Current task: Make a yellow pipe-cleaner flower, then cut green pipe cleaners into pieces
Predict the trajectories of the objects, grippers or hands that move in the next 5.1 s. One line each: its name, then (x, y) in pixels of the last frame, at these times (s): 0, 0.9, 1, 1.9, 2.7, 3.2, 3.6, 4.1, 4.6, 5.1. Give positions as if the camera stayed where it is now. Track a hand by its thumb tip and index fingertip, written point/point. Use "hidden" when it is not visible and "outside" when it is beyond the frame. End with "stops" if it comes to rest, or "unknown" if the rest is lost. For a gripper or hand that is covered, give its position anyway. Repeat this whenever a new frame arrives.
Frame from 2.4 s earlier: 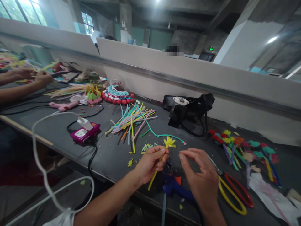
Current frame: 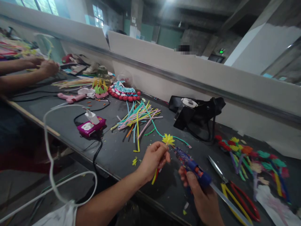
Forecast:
yellow pipe-cleaner flower: (168, 141) (170, 142) (170, 142) (170, 142) (168, 140) (153, 129) (157, 132) (163, 135) (175, 142) (173, 138)
blue hot glue gun: (194, 168) (191, 168) (191, 168) (190, 168) (189, 170) (182, 176) (183, 181) stops
left hand: (169, 145)/(168, 150) (170, 147)/(168, 153) (170, 147)/(168, 152) (170, 147)/(168, 152) (168, 145)/(166, 151) (154, 136)/(153, 138) (158, 139)/(158, 141) (164, 141)/(163, 145) (177, 151)/(173, 153) (176, 152)/(173, 148)
right hand: (186, 175)/(184, 170) (183, 173)/(182, 174) (184, 172)/(182, 174) (181, 175)/(183, 169) (183, 175)/(182, 179) (185, 179)/(185, 175) (187, 172)/(185, 170) (169, 158)/(169, 161) (179, 162)/(177, 163) (193, 161)/(194, 162)

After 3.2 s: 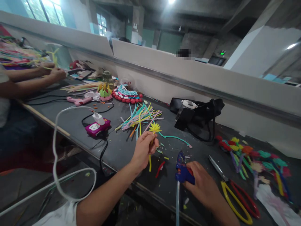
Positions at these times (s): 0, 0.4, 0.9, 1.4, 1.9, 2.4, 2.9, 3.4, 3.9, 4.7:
yellow pipe-cleaner flower: (155, 129) (158, 131) (163, 134) (175, 141) (173, 137) (175, 140) (176, 142) (178, 146) (180, 148) (184, 153)
blue hot glue gun: (182, 172) (183, 177) stops
small yellow pipe-cleaner piece: hidden hidden hidden hidden (175, 152) (179, 156) (180, 157) (184, 153) hidden hidden
left hand: (156, 135)/(155, 136) (159, 138)/(159, 140) (165, 139)/(164, 143) (177, 148)/(174, 151) (176, 149)/(173, 146) (178, 153)/(176, 149) (179, 155)/(177, 151) (178, 149)/(177, 154) (177, 154)/(176, 159) (178, 162)/(178, 168)
right hand: (185, 176)/(185, 172) (187, 169)/(186, 168) (170, 156)/(169, 159) (179, 159)/(177, 160) (192, 158)/(193, 159) (183, 158)/(181, 161) (184, 158)/(183, 162) (188, 156)/(187, 158) (184, 156)/(184, 158) (187, 158)/(186, 162)

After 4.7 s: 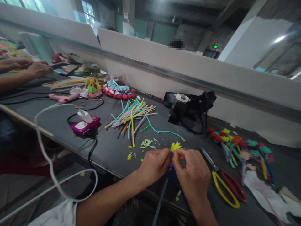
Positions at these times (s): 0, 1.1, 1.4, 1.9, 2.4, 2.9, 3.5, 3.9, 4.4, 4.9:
yellow pipe-cleaner flower: (175, 148) (176, 151) (175, 148) (174, 147) (159, 132) (158, 131) (157, 131) stops
blue hot glue gun: (172, 171) (172, 171) (172, 171) (172, 171) (177, 172) (197, 158) (186, 154) (185, 153) stops
left hand: (170, 158)/(169, 163) (171, 160)/(172, 160) (166, 154)/(170, 155) (168, 150)/(169, 152) (158, 137)/(156, 141) (158, 137)/(157, 139) (157, 137)/(157, 139) stops
right hand: (178, 153)/(178, 157) (181, 154)/(182, 157) (187, 156)/(187, 153) (185, 156)/(184, 154) (181, 179)/(181, 176) (201, 158)/(189, 158) (182, 164)/(179, 148) (179, 162)/(177, 150) (179, 163)/(175, 150) (182, 161)/(177, 152)

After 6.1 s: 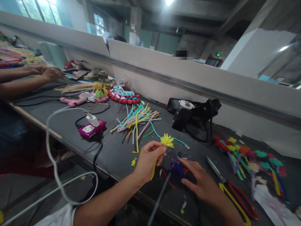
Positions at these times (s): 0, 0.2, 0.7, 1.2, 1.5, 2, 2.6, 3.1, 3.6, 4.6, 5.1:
yellow pipe-cleaner flower: (166, 141) (171, 144) (174, 145) (184, 148) (186, 150) (187, 151) (163, 143) (163, 146) (168, 150) (167, 149) (169, 153)
left hand: (167, 147)/(163, 149) (170, 149)/(166, 150) (174, 151)/(178, 155) (185, 158)/(182, 157) (188, 159)/(181, 156) (190, 165)/(187, 160) (167, 153)/(164, 152) (167, 159)/(166, 157) (170, 160)/(166, 162) (170, 161)/(165, 159) (172, 165)/(167, 165)
right hand: (183, 178)/(178, 160) (186, 168)/(184, 157) (178, 164)/(176, 161) (185, 161)/(182, 156) (186, 158)/(183, 158) (198, 157)/(194, 162) (174, 163)/(172, 165) (167, 160)/(167, 152) (169, 161)/(168, 162) (172, 159)/(170, 161) (170, 162)/(170, 167)

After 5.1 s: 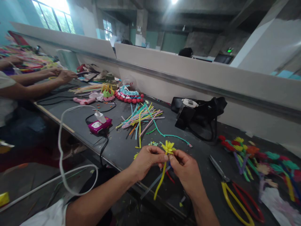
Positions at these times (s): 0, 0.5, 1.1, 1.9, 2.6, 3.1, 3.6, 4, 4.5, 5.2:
yellow pipe-cleaner flower: (168, 148) (165, 143) (140, 124) (151, 129) (152, 130) (164, 137) (176, 145) (179, 147) (168, 137) (169, 138)
small yellow pipe-cleaner piece: hidden hidden hidden hidden hidden (168, 151) (171, 152) (174, 153) (178, 155) (180, 157)
left hand: (170, 158)/(166, 159) (167, 153)/(163, 154) (142, 129)/(142, 131) (152, 135)/(153, 138) (153, 136)/(152, 139) (165, 143)/(163, 146) (181, 157)/(174, 153) (183, 162)/(177, 155) (176, 151)/(172, 147) (176, 152)/(173, 148)
right hand: (168, 156)/(169, 161) (173, 154)/(174, 162) (144, 225)/outside (147, 152)/(148, 147) (159, 145)/(158, 148) (169, 153)/(171, 146) (181, 161)/(186, 147) (181, 164)/(184, 150) (162, 211)/(164, 215) (177, 177)/(175, 176)

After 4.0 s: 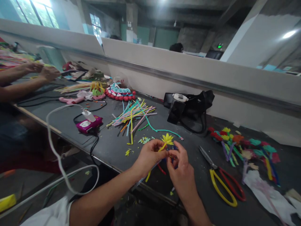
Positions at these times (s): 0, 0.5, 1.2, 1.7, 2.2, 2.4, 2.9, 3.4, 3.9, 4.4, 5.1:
yellow pipe-cleaner flower: (167, 141) (157, 131) (158, 132) (162, 136) (160, 134) (159, 135) (156, 131) (154, 130) (157, 134) (159, 136) (159, 136)
blue hot glue gun: (168, 160) (168, 160) (168, 160) (168, 160) (168, 160) (168, 160) (170, 160) (206, 155) (178, 163) (175, 162) (176, 161)
small yellow pipe-cleaner piece: (161, 146) (165, 147) (166, 149) (180, 157) (191, 163) stops
left hand: (171, 154)/(166, 148) (164, 144)/(161, 141) (165, 145)/(162, 142) (169, 151)/(166, 148) (160, 140)/(160, 143) (159, 140)/(159, 143) (155, 139)/(158, 140) (156, 138)/(154, 139) (158, 141)/(155, 142) (160, 143)/(157, 145) (159, 145)/(157, 145)
right hand: (170, 157)/(173, 143) (150, 201)/(152, 205) (166, 168)/(164, 168) unknown

